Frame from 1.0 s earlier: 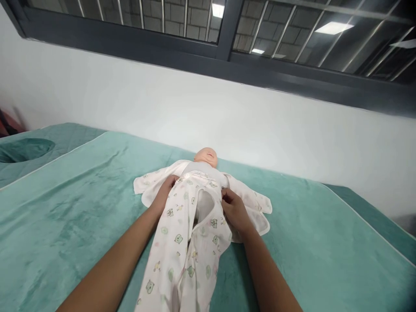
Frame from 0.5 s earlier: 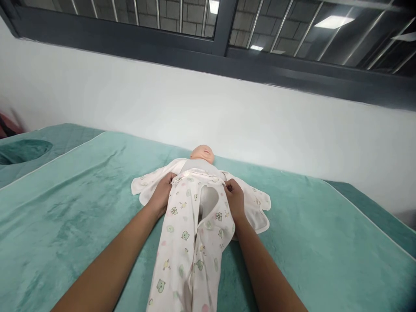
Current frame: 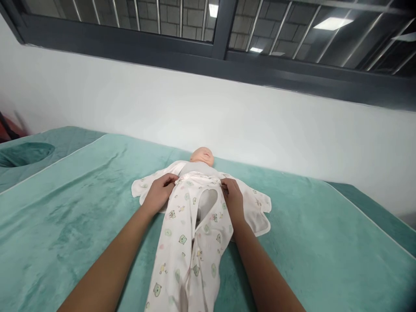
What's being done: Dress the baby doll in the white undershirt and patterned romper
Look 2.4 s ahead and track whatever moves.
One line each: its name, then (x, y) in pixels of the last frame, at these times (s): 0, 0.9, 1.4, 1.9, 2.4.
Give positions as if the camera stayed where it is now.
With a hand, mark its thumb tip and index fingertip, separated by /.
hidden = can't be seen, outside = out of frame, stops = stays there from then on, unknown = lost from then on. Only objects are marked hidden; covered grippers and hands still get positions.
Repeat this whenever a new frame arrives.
white patterned baby pants: (191, 236) (193, 225) (192, 226) (194, 226) (197, 224)
left hand: (176, 185)/(180, 183) (185, 166)/(182, 171) (177, 179)/(178, 184) (179, 189)/(176, 192) (186, 190)/(187, 189)
right hand: (222, 187)/(219, 183) (213, 167)/(216, 176) (217, 175)/(216, 177) (218, 192)/(212, 189) (218, 193)/(212, 187)

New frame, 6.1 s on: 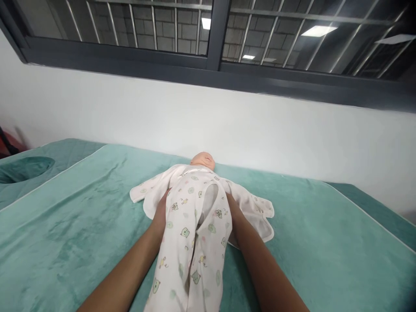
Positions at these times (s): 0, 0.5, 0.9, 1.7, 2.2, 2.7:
white patterned baby pants: (195, 234) (197, 237) (194, 234) (191, 239) stops
white patterned long-sleeved baby shirt: (221, 181) (221, 180) (218, 180) (218, 180) (183, 178) (176, 178)
right hand: (216, 194)/(211, 195) (215, 194)/(210, 193) (223, 192)/(218, 192) (186, 179)/(197, 174) (187, 170)/(193, 172) (178, 183)/(184, 181)

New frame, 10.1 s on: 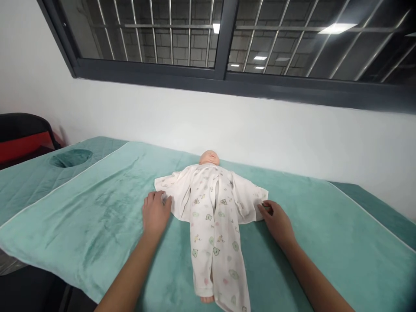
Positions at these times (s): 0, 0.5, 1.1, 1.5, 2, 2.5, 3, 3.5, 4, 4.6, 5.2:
left hand: (168, 197)/(164, 194) (170, 197)/(168, 197) (172, 193)/(170, 190) (218, 197)/(226, 197) (191, 183)/(194, 183) (208, 162)/(211, 163) (209, 165)/(210, 165) (207, 159)/(208, 162) (212, 159)/(212, 161) (210, 158)/(208, 159) (211, 161)/(210, 159)
right hand: (260, 204)/(262, 204) (261, 185)/(257, 187) (226, 212)/(225, 211) (230, 213)/(228, 213) (235, 205)/(231, 209) (231, 188)/(229, 183) (211, 165)/(216, 172) (217, 163)/(218, 168) (214, 159)/(213, 162) (210, 163)/(209, 162) (213, 165)/(211, 165)

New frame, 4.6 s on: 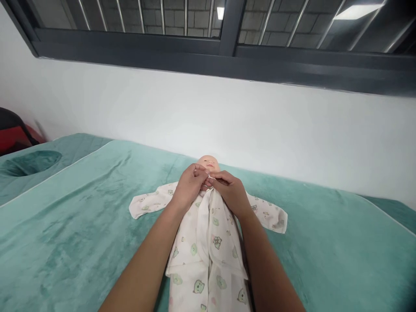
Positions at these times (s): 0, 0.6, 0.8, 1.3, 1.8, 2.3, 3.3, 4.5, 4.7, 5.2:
left hand: (210, 171)/(207, 172) (211, 177)/(211, 173) (211, 180)/(212, 173) (211, 180)/(212, 174) (210, 177)/(212, 179) (212, 178)/(214, 178) (208, 178)/(209, 179) (206, 178)/(207, 176) (210, 186)/(211, 191) (206, 194)/(206, 196)
right hand: (211, 180)/(208, 178) (214, 183)/(212, 182) (215, 182)/(215, 178) (213, 182)/(217, 177) (214, 180)/(219, 181) (214, 180)/(215, 178) (213, 182)/(212, 179) (219, 177)/(220, 182) (209, 197)/(218, 198) (213, 205)/(219, 214)

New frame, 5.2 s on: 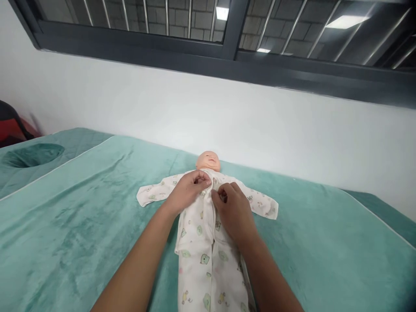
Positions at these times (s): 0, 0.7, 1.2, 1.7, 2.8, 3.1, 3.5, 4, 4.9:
left hand: (211, 181)/(211, 184) (214, 182)/(212, 184) (214, 183)/(213, 185) (216, 182)/(216, 184) (212, 186)/(213, 184) (210, 187)/(211, 181) (212, 183)/(211, 180) (205, 180)/(215, 176) (203, 180)/(213, 175)
right hand: (216, 192)/(221, 200) (225, 192)/(226, 196) (218, 190)/(217, 194) (222, 185)/(219, 188) (215, 192)/(210, 194) (216, 192)/(213, 192) (217, 190)/(217, 184) (221, 188)/(213, 182) (220, 189)/(217, 176)

